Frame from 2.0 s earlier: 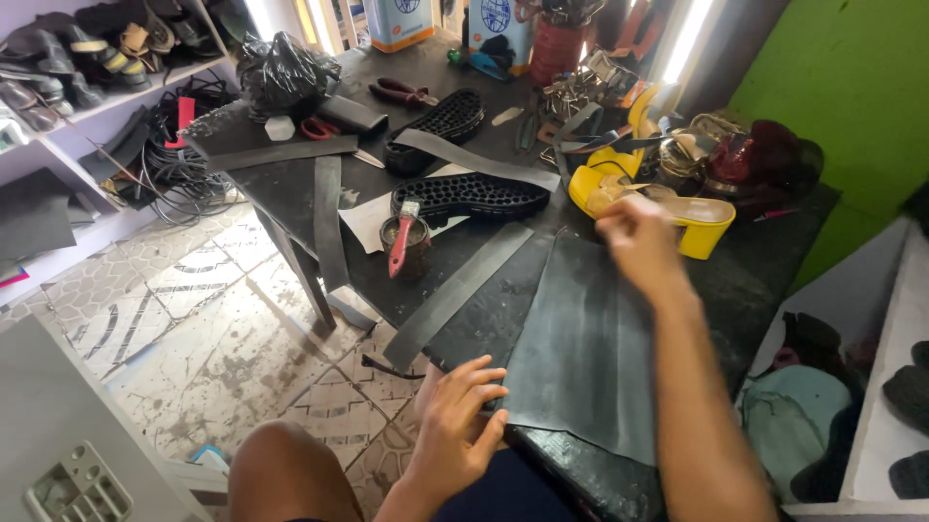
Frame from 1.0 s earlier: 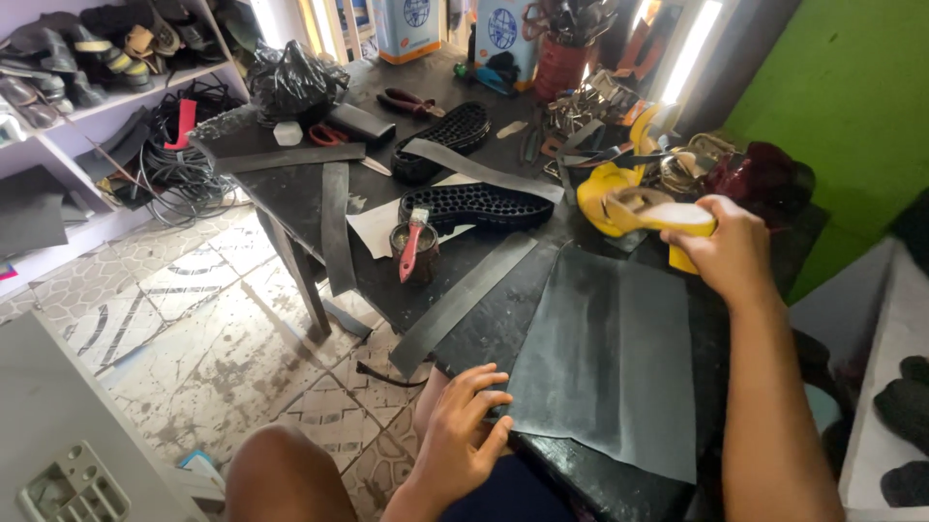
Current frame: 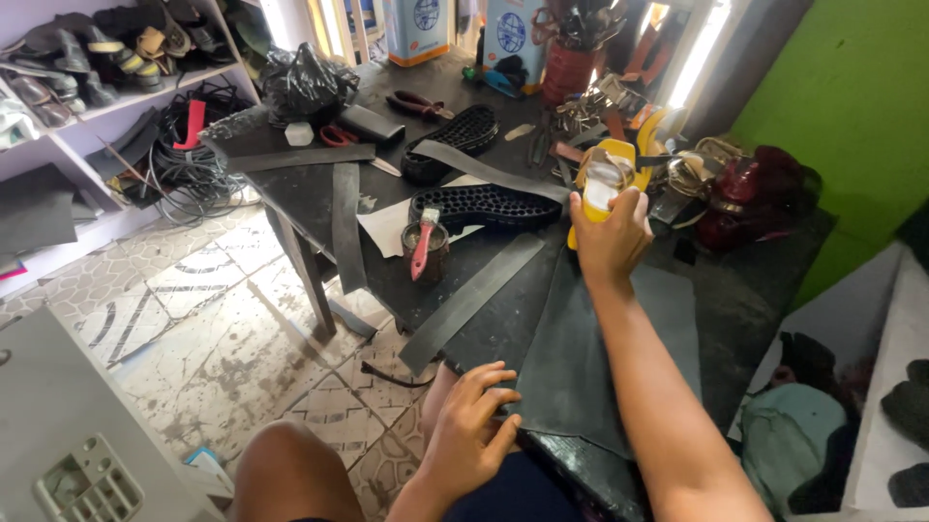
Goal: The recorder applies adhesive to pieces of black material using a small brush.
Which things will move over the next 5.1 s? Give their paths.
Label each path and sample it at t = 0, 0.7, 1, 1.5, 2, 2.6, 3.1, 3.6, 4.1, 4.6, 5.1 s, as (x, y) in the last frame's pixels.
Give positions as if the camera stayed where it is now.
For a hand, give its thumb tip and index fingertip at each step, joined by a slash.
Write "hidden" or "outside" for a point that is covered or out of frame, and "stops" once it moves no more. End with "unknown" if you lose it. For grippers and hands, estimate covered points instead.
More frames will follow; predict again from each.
yellow block-heel sandal: (602, 186) (591, 188) (586, 190) (584, 188) (585, 188) (581, 203) stops
left hand: (516, 421)/(514, 403) (514, 422)/(512, 403) (515, 422)/(514, 404) (516, 423)/(516, 400) (509, 423)/(506, 412) (497, 426)/(492, 411) (412, 415)/(415, 385) (451, 477)/(446, 424) (459, 491)/(487, 444) (351, 368)/(417, 327) (501, 412)/(500, 399)
right hand: (572, 195)/(615, 199) (556, 202)/(599, 199) (542, 207)/(588, 204) (536, 210)/(586, 203) (534, 210)/(589, 198) (669, 270)/(664, 271) (351, 521)/(354, 451) outside/(421, 408) (444, 518)/(455, 399) (469, 491)/(431, 474) outside/(469, 474)

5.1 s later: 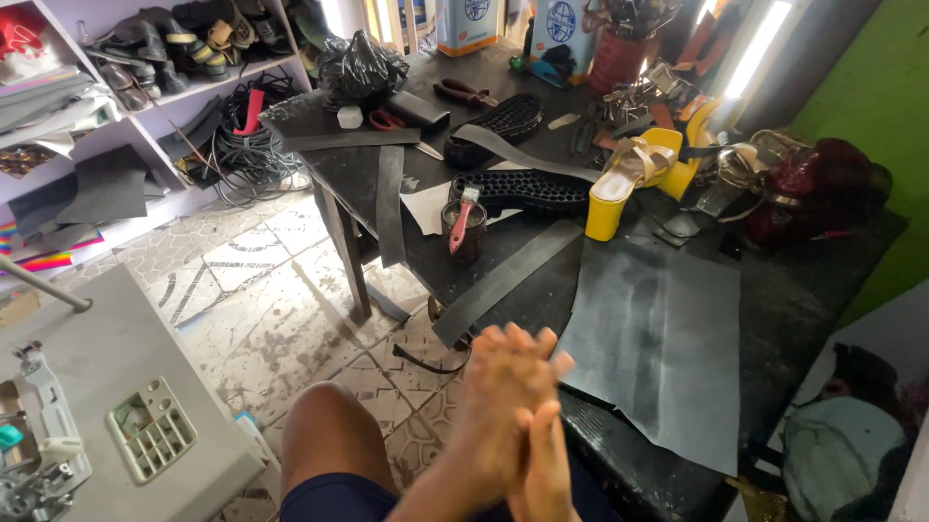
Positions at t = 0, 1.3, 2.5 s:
black material strip: (508, 278) (514, 284) (504, 300)
left hand: (533, 388)/(533, 378) (434, 325)/(447, 331) (448, 351)/(453, 342)
right hand: (541, 505)/(500, 440) (451, 435)/(443, 429) (472, 388)/(454, 395)

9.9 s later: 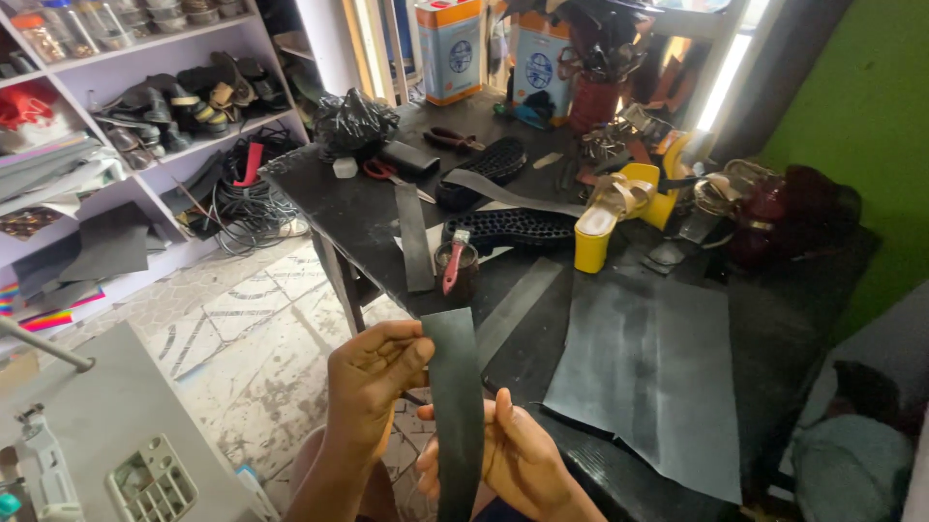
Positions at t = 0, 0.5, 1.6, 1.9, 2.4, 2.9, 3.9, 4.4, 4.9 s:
black material strip: (457, 413) (505, 426) (846, 449) (880, 449) (742, 409) (750, 393) (749, 396) (745, 397) (739, 400)
left hand: (423, 345)/(427, 330) (446, 398)/(466, 340) (535, 383)/(535, 382) (551, 395)/(542, 380) (603, 330)/(601, 293) (604, 351)/(597, 303) (594, 378)/(595, 328) (588, 386)/(596, 341) (586, 394)/(598, 355)
right hand: (508, 387)/(426, 411) (539, 431)/(482, 426) (874, 434)/(828, 412) (916, 430)/(834, 410) (804, 370)/(742, 353) (802, 374)/(743, 364) (802, 376)/(742, 369) (801, 375)/(740, 365) (791, 367)/(735, 359)

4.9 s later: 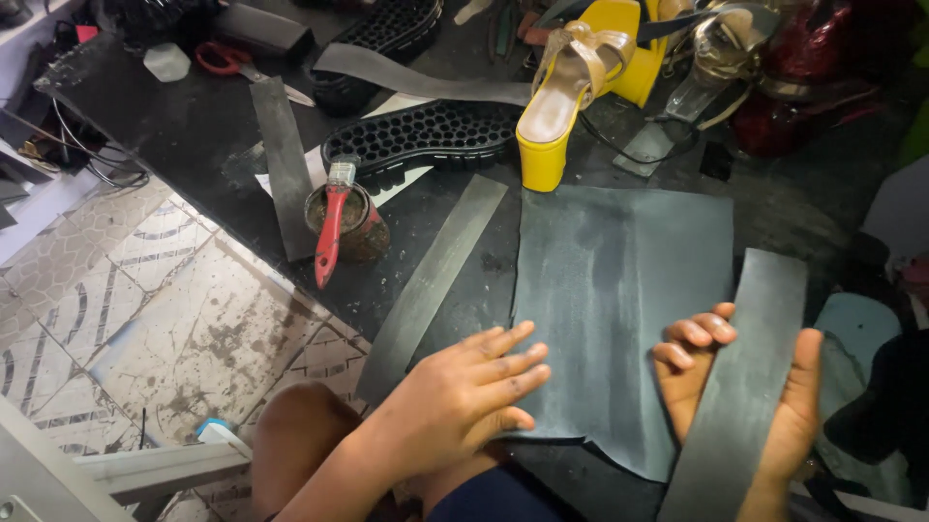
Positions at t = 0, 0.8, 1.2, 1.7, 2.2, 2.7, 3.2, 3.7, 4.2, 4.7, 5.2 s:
black material strip: (740, 391) (748, 496) (744, 507) (737, 511) (742, 509) (729, 496) (778, 354) (748, 432) stops
left hand: (526, 426)/(541, 363) (486, 466)/(473, 426) (460, 511)/(482, 474) outside/(488, 499) (483, 520)/(482, 473) (486, 520)/(491, 470) (474, 512)/(485, 467) outside/(495, 468) outside/(512, 487) outside outside/(506, 506)
right hand: (820, 339)/(737, 328) (804, 346)/(730, 334) (808, 346)/(730, 334) (805, 349)/(724, 338) (803, 352)/(725, 337) (803, 346)/(722, 333) (843, 204)/(746, 216) (745, 318)/(754, 323) outside outside outside

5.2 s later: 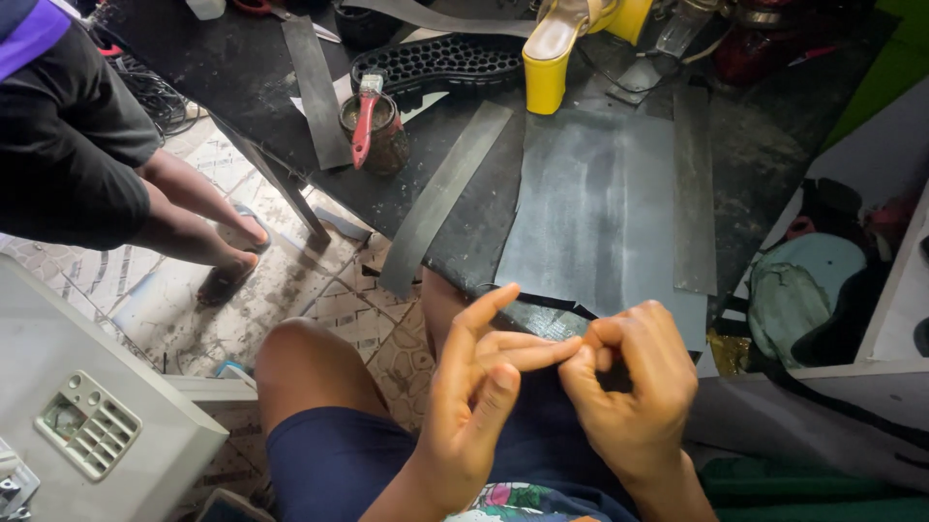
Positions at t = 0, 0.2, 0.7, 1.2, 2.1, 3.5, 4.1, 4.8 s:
left hand: (512, 368)/(516, 292) (477, 347)/(508, 284) (525, 388)/(531, 314) (546, 408)/(538, 337) (535, 400)/(549, 347) (527, 375)/(513, 303) (517, 367)/(512, 298) (511, 359)/(500, 308)
right hand: (584, 345)/(595, 349) (598, 347)/(596, 347) (590, 340)/(580, 333) (586, 343)/(571, 336) (582, 348)/(578, 350) (571, 332)/(580, 337) (601, 330)/(601, 337) (602, 338)/(593, 336)

